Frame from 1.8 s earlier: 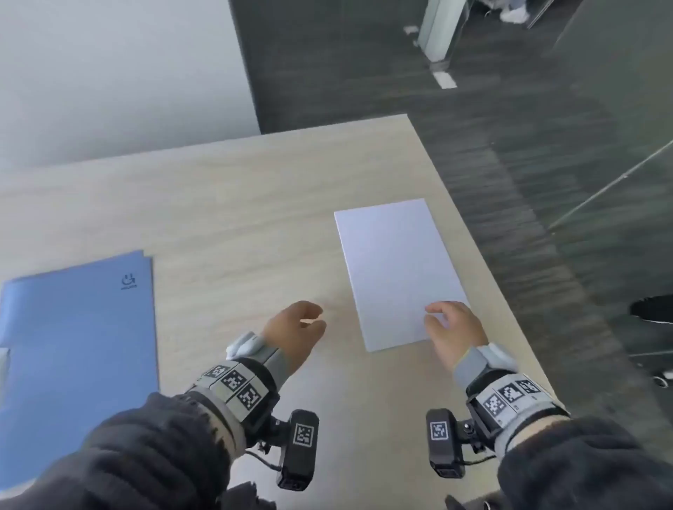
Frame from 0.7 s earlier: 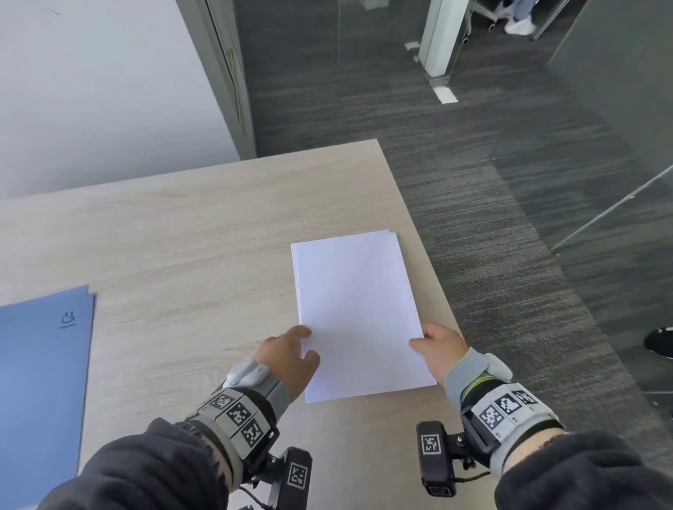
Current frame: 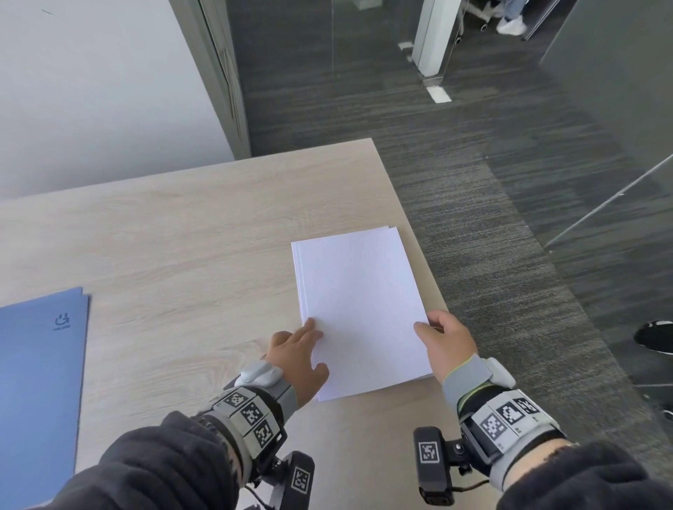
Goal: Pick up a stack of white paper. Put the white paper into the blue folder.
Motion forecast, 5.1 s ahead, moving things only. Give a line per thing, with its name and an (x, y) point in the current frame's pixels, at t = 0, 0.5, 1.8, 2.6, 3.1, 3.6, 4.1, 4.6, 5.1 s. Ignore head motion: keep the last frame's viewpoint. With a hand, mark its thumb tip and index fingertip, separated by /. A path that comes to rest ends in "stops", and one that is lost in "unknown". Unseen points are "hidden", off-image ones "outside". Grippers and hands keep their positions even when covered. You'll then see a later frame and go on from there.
stack of white paper: (360, 310) (368, 315) (323, 326) (210, 336) (224, 330) (217, 327) (191, 368) (152, 389) (149, 383)
left hand: (323, 360)/(323, 326) (322, 357)/(319, 320) (265, 337)/(278, 319) (142, 382)/(148, 357) (154, 375)/(158, 374) (148, 381)/(163, 384) (141, 404)/(146, 389) (90, 423)/(96, 409) outside
right hand: (419, 325)/(419, 329) (415, 344)/(410, 334) (365, 380)/(360, 349) (243, 360)/(239, 352) (253, 356)/(256, 358) (241, 353)/(252, 350) (229, 373)/(220, 366) (192, 393)/(184, 387) (180, 390)/(171, 388)

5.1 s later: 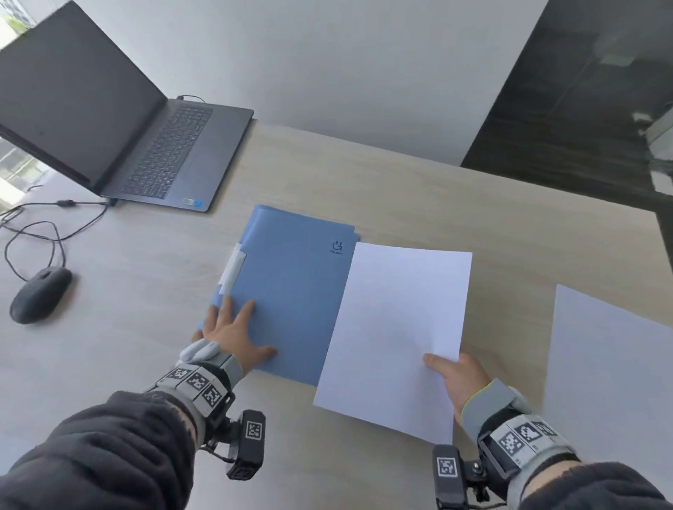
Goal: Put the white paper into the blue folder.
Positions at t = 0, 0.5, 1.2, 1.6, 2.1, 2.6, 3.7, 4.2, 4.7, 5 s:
stack of white paper: (397, 336) (376, 336) (366, 339) (372, 337) (469, 331) (537, 349) (353, 297) (356, 297) (366, 299) (365, 308)
blue folder with white clip: (286, 292) (312, 309) (303, 323) (303, 321) (367, 333) (364, 299) (300, 266) (295, 265) (331, 260) (340, 265)
left hand: (276, 348)/(251, 301) (286, 342)/(293, 315) (266, 313)/(277, 304) (270, 302)/(262, 269) (336, 425)/(354, 340) (329, 353)/(351, 304) (276, 343)/(269, 353) (276, 341)/(263, 353) (298, 344)/(293, 350) (303, 340)/(313, 339)
right hand: (424, 358)/(419, 352) (402, 357)/(397, 352) (399, 356)/(395, 357) (401, 356)/(397, 353) (478, 360)/(477, 357) (531, 382)/(532, 380) (384, 311)/(380, 307) (385, 310)/(384, 303) (397, 282)/(406, 286) (406, 308)/(403, 310)

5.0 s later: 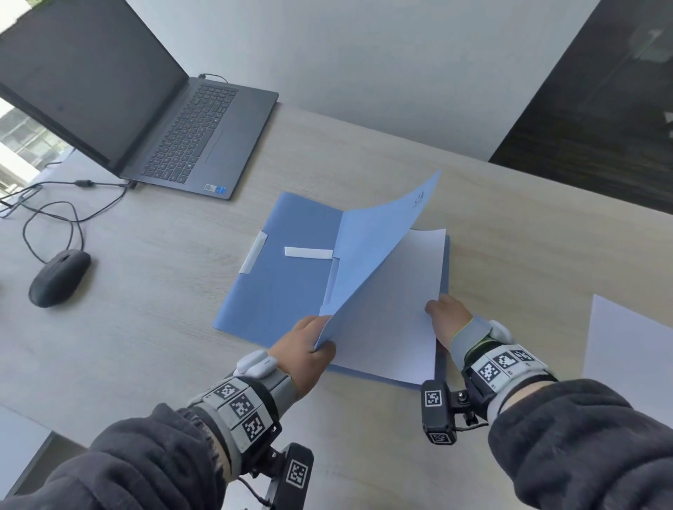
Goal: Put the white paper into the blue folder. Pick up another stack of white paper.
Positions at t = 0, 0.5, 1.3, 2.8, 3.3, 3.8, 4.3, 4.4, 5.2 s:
stack of white paper: (391, 310) (416, 359) hidden hidden hidden hidden hidden hidden hidden
stack of white paper: (634, 358) (634, 358) (634, 358) (634, 358) (634, 358) (634, 358) (634, 358) (634, 358) outside
blue folder with white clip: (370, 265) (391, 290) (393, 318) (466, 363) (482, 366) (474, 326) (473, 320) stops
left hand: (328, 341)/(341, 342) (353, 358)/(344, 320) (341, 320)/(345, 319) (385, 337)/(388, 326) (407, 342)/(416, 332) (417, 348)/(408, 299) (442, 341)/(430, 297) (484, 353)/(476, 318) (652, 496)/(654, 438)
right hand: (432, 311)/(430, 314) (463, 282)/(441, 301) (448, 328)/(437, 313) (519, 376)/(508, 361) (526, 388)/(518, 373) (514, 347)/(507, 342) (590, 392)/(578, 380) (622, 413)/(608, 400) outside

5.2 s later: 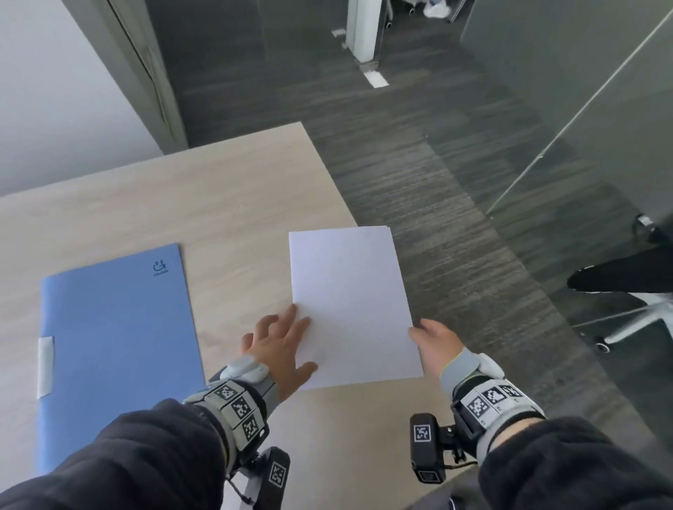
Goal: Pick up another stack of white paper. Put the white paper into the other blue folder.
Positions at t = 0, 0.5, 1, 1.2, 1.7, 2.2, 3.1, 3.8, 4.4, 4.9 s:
stack of white paper: (352, 303) (342, 301) (224, 289) (185, 306) (188, 305) (119, 318) (90, 335) (88, 370) (10, 407) (68, 366)
left hand: (315, 360)/(308, 314) (294, 323)/(270, 291) (127, 328)/(141, 322) (79, 358)/(97, 347) (90, 380)/(102, 389) outside outside outside outside outside
right hand: (411, 331)/(414, 322) (411, 321)/(398, 310) (275, 329)/(264, 322) (235, 340)/(253, 346) (219, 338)/(239, 340) (145, 343)/(149, 346) (139, 346)/(127, 345) (129, 350)/(115, 361) (6, 420)/(12, 410) (63, 396)/(55, 394)

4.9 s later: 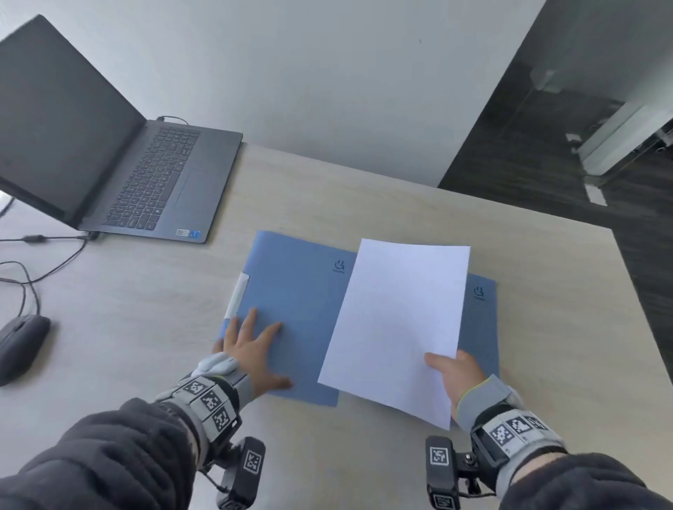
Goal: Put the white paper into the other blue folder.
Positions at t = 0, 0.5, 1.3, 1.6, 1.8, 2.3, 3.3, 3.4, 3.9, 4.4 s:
stack of white paper: (402, 328) (408, 321) (382, 315) (382, 311) (383, 311) (379, 312) (382, 308) (382, 308) (352, 328) (301, 312)
blue folder with white clip: (289, 313) (301, 314) (299, 281) (314, 323) (313, 324) (313, 330) (316, 329) (317, 327) (305, 292) (240, 270)
left hand: (293, 380)/(280, 320) (266, 403)/(289, 332) (246, 349)/(253, 303) (246, 397)/(262, 342) (242, 356)/(245, 321) (248, 330)/(250, 327) (269, 383)/(263, 313) (276, 410)/(271, 322) (232, 345)/(233, 321) (218, 334)/(221, 354)
right hand: (421, 357)/(421, 353) (425, 353)/(425, 347) (407, 343)/(405, 340) (370, 337)/(368, 334) (367, 340)/(362, 336) (359, 341)/(360, 340) (361, 340)/(360, 337) (363, 341)/(360, 336) (365, 319)/(361, 327) (332, 313)/(330, 330)

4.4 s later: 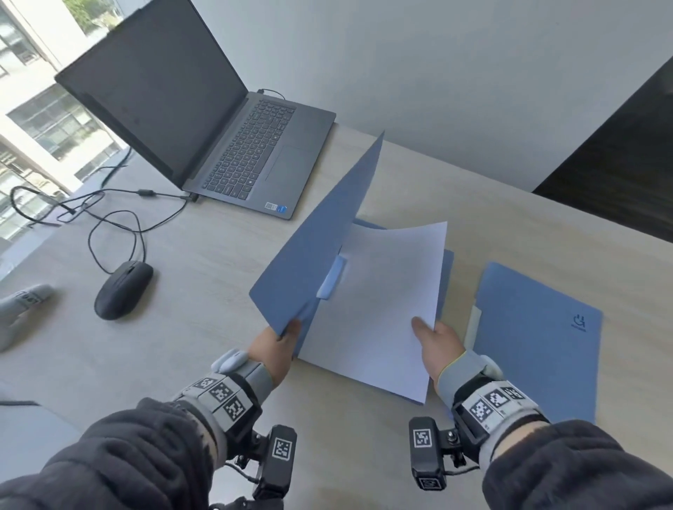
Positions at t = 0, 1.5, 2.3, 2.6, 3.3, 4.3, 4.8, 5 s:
blue folder with white clip: (321, 252) (384, 312) (384, 320) (388, 327) (393, 337) (393, 344) (400, 346) (412, 349)
left hand: (300, 314)/(298, 333) (319, 339)/(316, 312) (316, 334)/(319, 327) (322, 310)/(298, 274) (328, 314)/(314, 309) (319, 311)/(317, 326) (334, 313)/(345, 316) (350, 312)/(358, 316)
right hand: (412, 315)/(407, 332) (433, 329)/(432, 339) (431, 340)/(421, 329) (442, 341)/(429, 330) (447, 348)/(435, 336) (447, 358)/(435, 346) (450, 363)/(440, 349) (463, 371)/(451, 359)

